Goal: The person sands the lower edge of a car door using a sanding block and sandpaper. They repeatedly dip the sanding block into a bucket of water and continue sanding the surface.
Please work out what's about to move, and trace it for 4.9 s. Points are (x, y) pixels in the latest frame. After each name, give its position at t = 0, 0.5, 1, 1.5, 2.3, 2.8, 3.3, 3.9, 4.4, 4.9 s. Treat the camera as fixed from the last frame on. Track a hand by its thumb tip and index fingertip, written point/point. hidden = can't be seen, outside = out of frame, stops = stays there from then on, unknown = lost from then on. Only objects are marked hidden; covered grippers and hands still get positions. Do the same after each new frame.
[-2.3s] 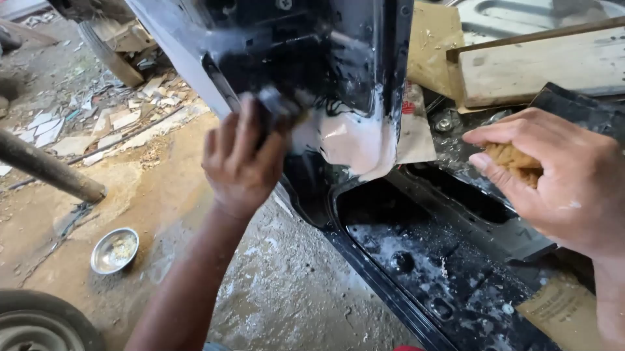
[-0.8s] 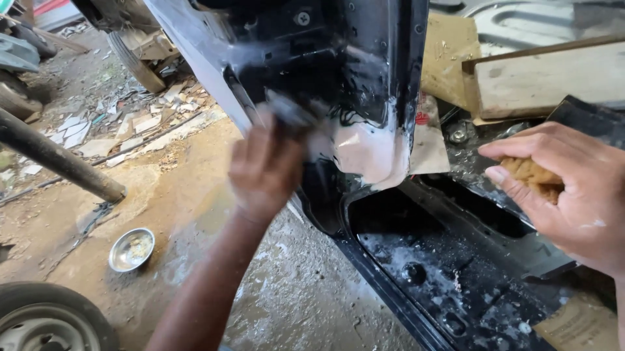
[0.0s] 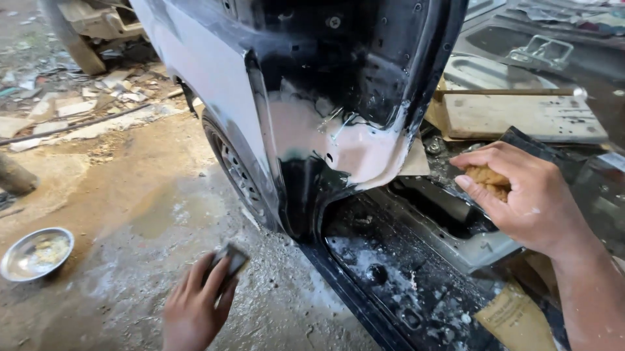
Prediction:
sanding block wrapped in sandpaper: (228, 262) (214, 304) (239, 294) (266, 282) (380, 202) (398, 197) (407, 177) (409, 171) (417, 152) (385, 183)
brown sponge: (487, 180) (476, 177) (479, 176) (483, 176) (498, 173) (491, 173) (498, 169) (466, 62) (516, 179) (509, 172)
left hand: (235, 278)/(227, 257) (225, 322)/(203, 300) unknown
right hand: (461, 187)/(456, 165) (449, 179)/(448, 165) (450, 177)/(452, 162) (456, 181)/(454, 162) (465, 179)/(462, 161) (464, 179)/(461, 160) (459, 174)/(461, 158) (409, 108)/(408, 107) (498, 171)/(497, 159) (489, 167)/(493, 155)

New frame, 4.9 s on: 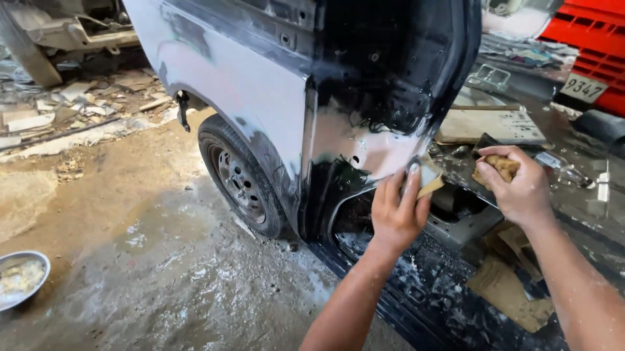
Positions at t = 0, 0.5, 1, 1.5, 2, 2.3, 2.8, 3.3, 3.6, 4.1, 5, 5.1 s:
sanding block wrapped in sandpaper: (423, 177) (431, 171) (452, 147) (434, 171) (418, 193) (416, 189) (430, 174) (441, 162) (444, 157) (397, 192) (390, 197) (412, 193)
left hand: (433, 190)/(422, 168) (438, 182)/(427, 162) (448, 171)/(434, 153) (440, 186)/(425, 169) (428, 200)/(417, 183) (428, 200)/(413, 181) (430, 197)/(419, 176) (441, 181)/(427, 163) (441, 180)/(430, 162) (405, 207)/(397, 189) (385, 208)/(386, 192) (399, 193)/(401, 186)

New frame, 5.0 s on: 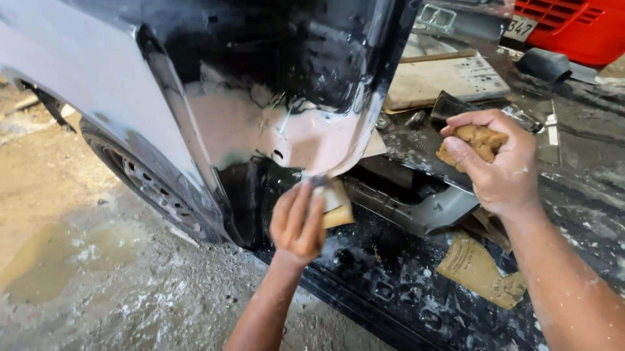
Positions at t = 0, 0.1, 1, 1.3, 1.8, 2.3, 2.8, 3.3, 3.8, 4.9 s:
sanding block wrapped in sandpaper: (330, 201) (358, 191) (369, 184) (376, 180) (374, 185) (348, 162) (356, 113) (351, 144) (356, 173) (353, 134)
brown sponge: (474, 143) (474, 143) (473, 144) (476, 144) (476, 144) (482, 143) (486, 141) (481, 141) (411, 148) (471, 128)
left hand: (325, 218)/(323, 195) (341, 194)/(342, 185) (348, 202)/(351, 182) (354, 205)/(356, 179) (367, 204)/(359, 174) (366, 164)/(315, 145) (375, 146)/(325, 120) (372, 159)/(324, 143) (367, 147)/(329, 138) (379, 139)/(329, 125)
right hand: (447, 141)/(452, 127) (448, 139)/(455, 125) (449, 138)/(454, 126) (449, 140)/(455, 127) (449, 141)/(454, 128) (458, 136)/(463, 121) (459, 135)/(464, 119) (447, 151)/(462, 123) (410, 160)/(405, 197) (446, 126)/(443, 116)

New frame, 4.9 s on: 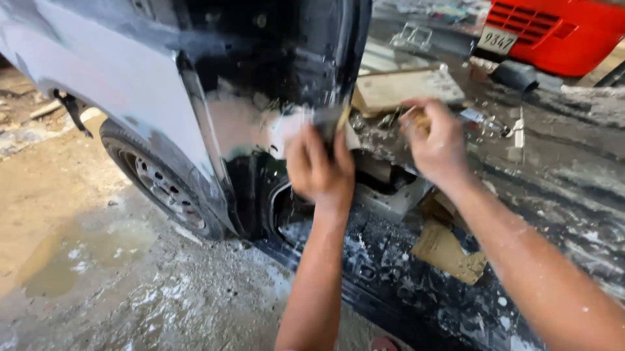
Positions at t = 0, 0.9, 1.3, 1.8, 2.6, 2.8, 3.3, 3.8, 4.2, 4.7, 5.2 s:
sanding block wrapped in sandpaper: (327, 123) (343, 117) (310, 168) (324, 158) (293, 170) (325, 155) (322, 160) (300, 173) (323, 145) (321, 166) (333, 102)
brown sponge: (419, 121) (411, 120) (410, 126) (410, 127) (406, 126) (410, 126) (413, 125) (410, 127) (409, 122) stops
left hand: (345, 126)/(310, 116) (341, 141)/(315, 128) (313, 177)/(299, 164) (317, 170)/(300, 156) (305, 175)/(284, 163) (321, 167)/(303, 155) (314, 172)/(297, 162) (316, 170)/(290, 163) (336, 147)/(304, 136) (339, 153)/(310, 152) (347, 122)/(312, 113)

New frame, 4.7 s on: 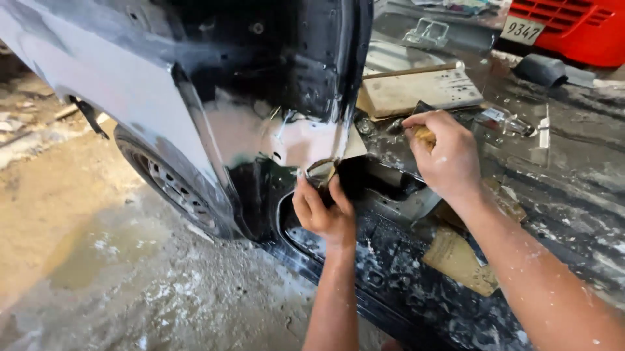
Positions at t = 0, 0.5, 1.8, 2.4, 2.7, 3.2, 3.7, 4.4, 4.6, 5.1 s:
sanding block wrapped in sandpaper: (320, 175) (334, 109) (327, 159) (334, 111) (331, 119) (304, 170) (324, 158) (284, 186) (310, 169) (312, 177)
left hand: (339, 162)/(308, 161) (349, 130)/(311, 120) (332, 168)/(307, 154) (345, 127)/(308, 118) (343, 134)/(307, 124) (324, 170)/(294, 155) (324, 173)/(304, 156) (295, 185)/(275, 175) (312, 178)/(291, 167) (326, 179)/(298, 169)

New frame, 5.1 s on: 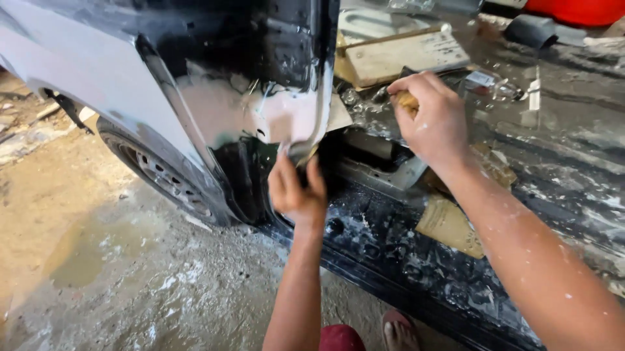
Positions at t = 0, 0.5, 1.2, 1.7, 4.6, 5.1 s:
sanding block wrapped in sandpaper: (301, 157) (302, 251) (490, 107) (440, 119) stops
brown sponge: (406, 101) (487, 146) (517, 290) (524, 298) hidden outside
black sandpaper piece: (407, 72) (407, 72) (407, 72) (396, 88) (144, 320) (147, 324)
left hand: (314, 157)/(286, 151) (312, 252)/(284, 240) (492, 129)/(484, 81) (424, 103)/(436, 84) (134, 338)/(134, 339) (150, 335)/(141, 336)
right hand: (394, 97)/(393, 91) (462, 139)/(466, 122) (503, 286)/(502, 272) (509, 293)/(510, 278) unknown

